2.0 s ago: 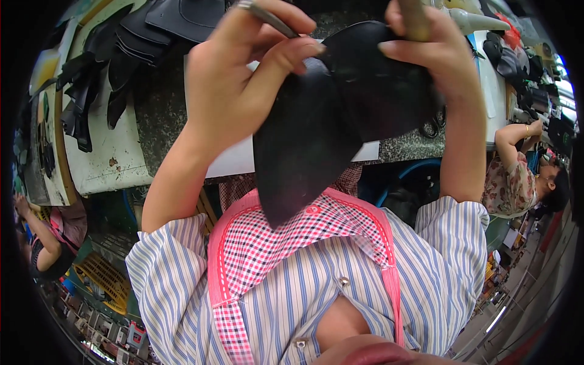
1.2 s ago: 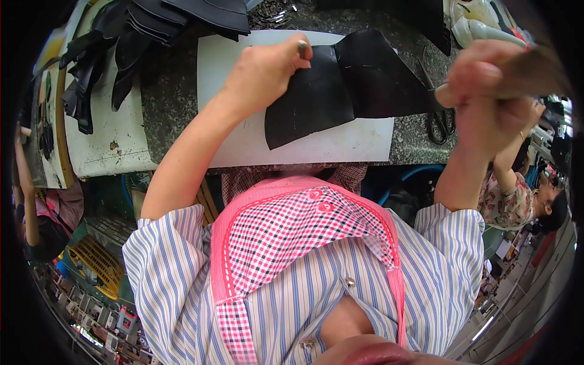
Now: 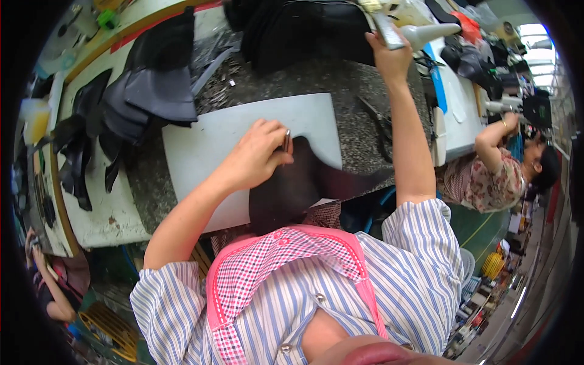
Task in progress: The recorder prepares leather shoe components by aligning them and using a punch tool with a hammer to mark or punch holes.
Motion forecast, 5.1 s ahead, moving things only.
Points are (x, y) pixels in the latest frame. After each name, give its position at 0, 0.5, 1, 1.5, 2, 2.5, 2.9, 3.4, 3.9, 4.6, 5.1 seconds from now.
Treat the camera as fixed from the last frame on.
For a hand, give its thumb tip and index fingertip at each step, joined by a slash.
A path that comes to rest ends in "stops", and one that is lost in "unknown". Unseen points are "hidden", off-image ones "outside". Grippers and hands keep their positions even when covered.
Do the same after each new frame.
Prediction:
hammer with wooden handle: (383, 23) (368, 16) (437, 24) (329, 76) (374, 42) (258, 106) (400, 4) (369, 14) (379, 15) (344, 68) (445, 54)
metal punch tool: (287, 141) (102, 88) (147, 104) (217, 132) (250, 124) (255, 121) (259, 119) (118, 77) (261, 52) (230, 118) (248, 106)
black leather shoe upper: (306, 181) (146, 82) (159, 130) (159, 130) (159, 130) (159, 130) (159, 130) hidden hidden hidden hidden
black leather shoe upper: (315, 32) (310, 27) (299, 69) (281, 146) (292, 140) (277, 151) (293, 139) (153, 85) (153, 110) stops
black leather shoe upper: hidden hidden hidden hidden hidden hidden hidden (305, 31) (320, 37) (308, 126) (312, 124)
left hand: (286, 156)/(283, 151) (112, 76)/(115, 76) (148, 75)/(154, 67) (232, 135)/(229, 131) (234, 137)/(236, 134) (232, 139)/(235, 136) (264, 130)/(257, 126) (127, 68)/(124, 70) (272, 53)/(266, 48) (245, 124)/(241, 117) (260, 115)/(256, 112)
right hand: (365, 33)/(376, 29) (354, 38)/(373, 37) (389, 39)/(405, 44) (327, 96)/(332, 84) (313, 119)/(320, 102) (292, 126)/(289, 105) (376, 21)/(388, 19) (360, 23)/(373, 21) (372, 20)/(377, 17) (343, 83)/(345, 76) (389, 84)/(396, 77)

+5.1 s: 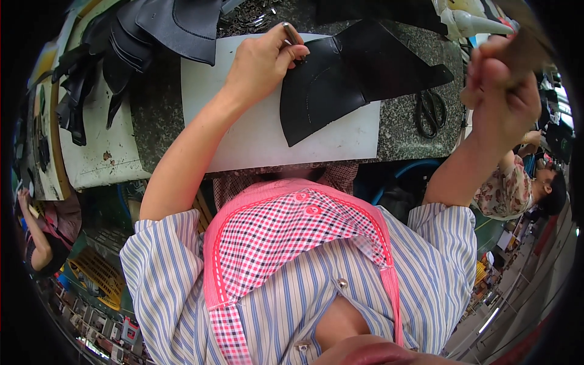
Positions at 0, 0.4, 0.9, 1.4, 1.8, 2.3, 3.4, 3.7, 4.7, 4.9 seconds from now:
hammer with wooden handle: (525, 47) (498, 35) outside (503, 23) (381, 33) (513, 80) outside (494, 18) (513, 61) (379, 22)
metal punch tool: (293, 38) (300, 38) (336, 55) outside (277, 37) (293, 41) outside outside (285, 46) (266, 43)
black leather shoe upper: (354, 75) (362, 78) (358, 72) outside (187, 21) (187, 21) hidden hidden hidden hidden
black leather shoe upper: hidden hidden outside (407, 12) (341, 72) (345, 71) outside (185, 31) stops
black leather shoe upper: hidden hidden hidden hidden hidden hidden outside (385, 23) (335, 74) (325, 79)
left hand: (304, 49)/(300, 46) (304, 46)/(300, 47) (337, 66)/(332, 58) outside (290, 44)/(289, 43) (292, 54)/(294, 51) (249, 4)/(242, 3) outside (287, 57)/(287, 58) (277, 54)/(277, 54)
right hand: (472, 49)/(474, 48) (449, 47)/(447, 41) (420, 12)/(437, 14) (463, 14)/(475, 21) (395, 55)/(405, 44) (419, 71)/(430, 59) (411, 2)/(425, 4) (453, 19)/(466, 21) (442, 56)/(440, 40) (386, 60)/(390, 46)

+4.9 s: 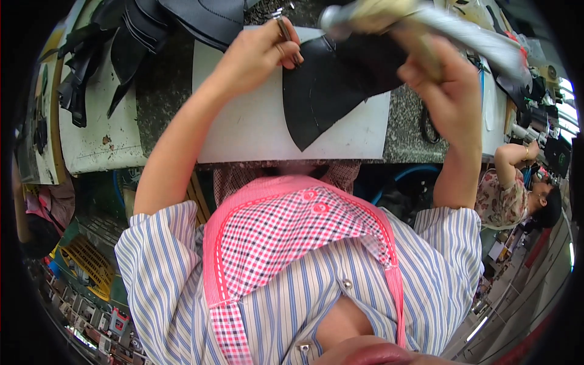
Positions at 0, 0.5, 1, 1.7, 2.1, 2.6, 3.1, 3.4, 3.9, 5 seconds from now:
hammer with wooden handle: (406, 27) (455, 10) outside (385, 34) (521, 50) (535, 48) outside outside (412, 30) (528, 46)
metal punch tool: (287, 35) (304, 38) (326, 54) (282, 35) (283, 39) (289, 36) (332, 62) outside (300, 19) (295, 36)
black leather shoe upper: (342, 78) (361, 69) (360, 69) (213, 8) (213, 8) (213, 8) (213, 8) hidden hidden hidden
black leather shoe upper: hidden hidden outside (337, 83) (348, 79) (352, 79) (350, 85) outside (197, 5) (197, 5)
black leather shoe upper: hidden hidden hidden hidden hidden hidden outside outside (345, 81) (359, 79)
left hand: (296, 47)/(296, 47) (310, 50)/(307, 44) (327, 64)/(325, 60) (299, 44)/(292, 42) (285, 49)/(290, 51) (288, 45)/(289, 47) (327, 78)/(323, 68) outside (313, 29)/(311, 28) (299, 44)/(298, 49)
right hand: (409, 65)/(414, 52) (434, 15)/(442, 16) (436, 6)/(447, 9) (390, 54)/(407, 57) (486, 74)/(475, 54) (472, 57)/(472, 42) (415, 3)/(436, 11) (432, 12)/(441, 19) (411, 66)/(419, 51) (478, 49)/(479, 40)

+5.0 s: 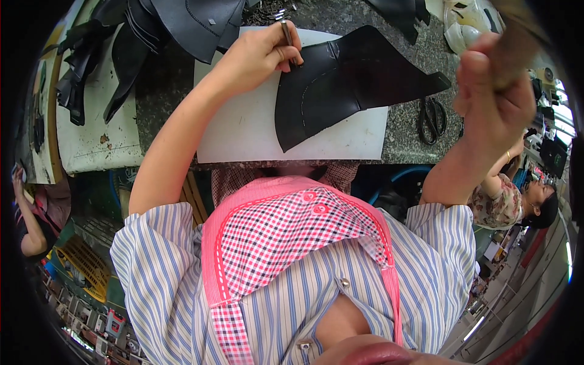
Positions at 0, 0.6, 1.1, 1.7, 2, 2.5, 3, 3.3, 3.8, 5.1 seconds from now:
hammer with wooden handle: (516, 46) outside outside (361, 27) (426, 44) (371, 48) (448, 18) outside outside (349, 115)
metal punch tool: (289, 40) (340, 66) outside (288, 48) (281, 49) (281, 50) (292, 45) (315, 53) outside (278, 55)
black leather shoe upper: (351, 80) (352, 91) outside (202, 25) (202, 25) (202, 25) (202, 25) (202, 25) hidden hidden
black leather shoe upper: hidden outside (380, 5) (338, 89) (341, 90) (330, 98) (344, 87) (330, 74) (200, 29) (200, 29)
black leather shoe upper: hidden hidden hidden hidden hidden hidden hidden outside outside (341, 87)
left hand: (293, 48)/(292, 53) (338, 77)/(334, 69) outside (299, 59)/(298, 50) (289, 58)/(288, 58) (288, 66)/(287, 62) (303, 60)/(300, 54) (320, 53)/(319, 45) outside (287, 61)/(286, 62)
right hand: (465, 51)/(467, 42) (406, 10)/(420, 16) (397, 4)/(408, 6) (386, 55)/(387, 44) (426, 66)/(431, 48) (383, 82)/(398, 69) (423, 15)/(430, 17) outside/(417, 4) (431, 15)/(441, 19) (366, 134)/(367, 120)

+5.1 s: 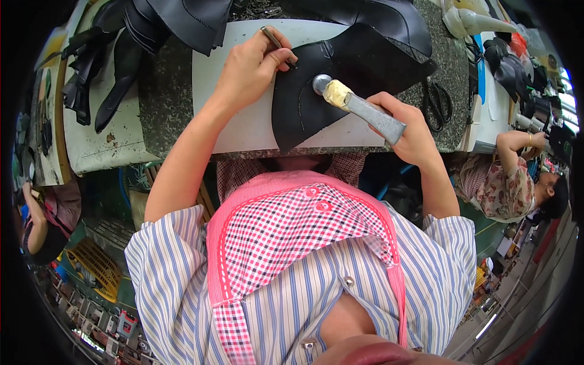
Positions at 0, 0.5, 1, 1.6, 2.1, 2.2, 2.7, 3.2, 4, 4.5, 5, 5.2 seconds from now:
hammer with wooden handle: (351, 102) (369, 31) (400, 5) (496, 7) (525, 39) (510, 33) (380, 22) (405, 46) (413, 25) (417, 29) (485, 69) (487, 81)
metal punch tool: (276, 45) (299, 46) (283, 33) outside outside outside (330, 22) (333, 24) (337, 28) (339, 31) outside outside
black leather shoe upper: (342, 75) (335, 87) (345, 75) (190, 10) stops
black leather shoe upper: (388, 20) hidden hidden (428, 23) (413, 33) (385, 59) (333, 80) (330, 80) (328, 82) (325, 82) (419, 49) (433, 53)
left hand: (286, 50)/(285, 51) (293, 57)/(291, 54) (297, 53)/(293, 50) outside unknown
right hand: (369, 120)/(370, 107) (382, 67)/(389, 56) (408, 36)/(414, 35) (467, 30)/(473, 24) (472, 89)/(481, 61) (453, 81)/(465, 57) (375, 59)/(386, 50) (406, 73)/(407, 67) (425, 60)/(431, 59) (420, 64)/(428, 60) (456, 86)/(463, 82) (469, 89)/(473, 93)

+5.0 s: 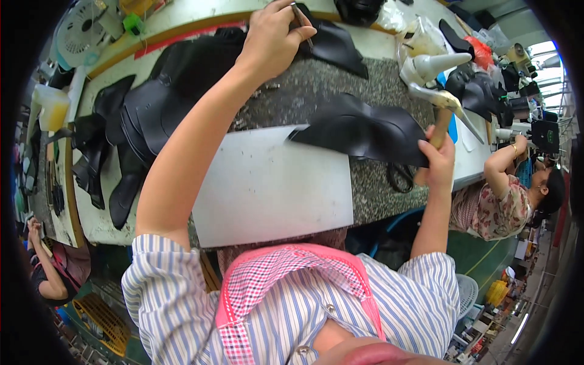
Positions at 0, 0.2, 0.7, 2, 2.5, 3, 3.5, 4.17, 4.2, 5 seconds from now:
hammer with wooden handle: (443, 114) (452, 118) (455, 135) (395, 141) (336, 190) (337, 187) (340, 156) (390, 76) stops
metal punch tool: (302, 26) (275, 18) (260, 21) (301, 84) (264, 206) (267, 160) (269, 155) (306, 177) (303, 180) (300, 83)
black leather shoe upper: (367, 130) (390, 118) (414, 139) stops
black leather shoe upper: (328, 44) (310, 39) (306, 32) (314, 92) (311, 189) (316, 188) (316, 193) (334, 197) (330, 199) (174, 119)
black leather shoe upper: hidden hidden hidden (338, 107) (326, 128) (326, 128) (326, 128) (327, 94) (325, 92) (334, 110)
left hand: (303, 27)/(297, 25) (280, 24)/(272, 21) (271, 22)/(267, 23) (302, 80)/(297, 75) (276, 200)/(271, 198) (272, 164)/(272, 164) (272, 168)/(275, 162) (300, 196)/(298, 190) (300, 198)/(299, 192) (305, 104)/(298, 99)
right hand: (417, 143)/(424, 136) (435, 135)/(440, 137) (440, 141)/(440, 138) (381, 164)/(384, 155) (349, 205)/(352, 195) (354, 206)/(355, 193) (355, 182)/(356, 167) (372, 105)/(387, 100) (369, 101)/(385, 97) (371, 107)/(376, 108)

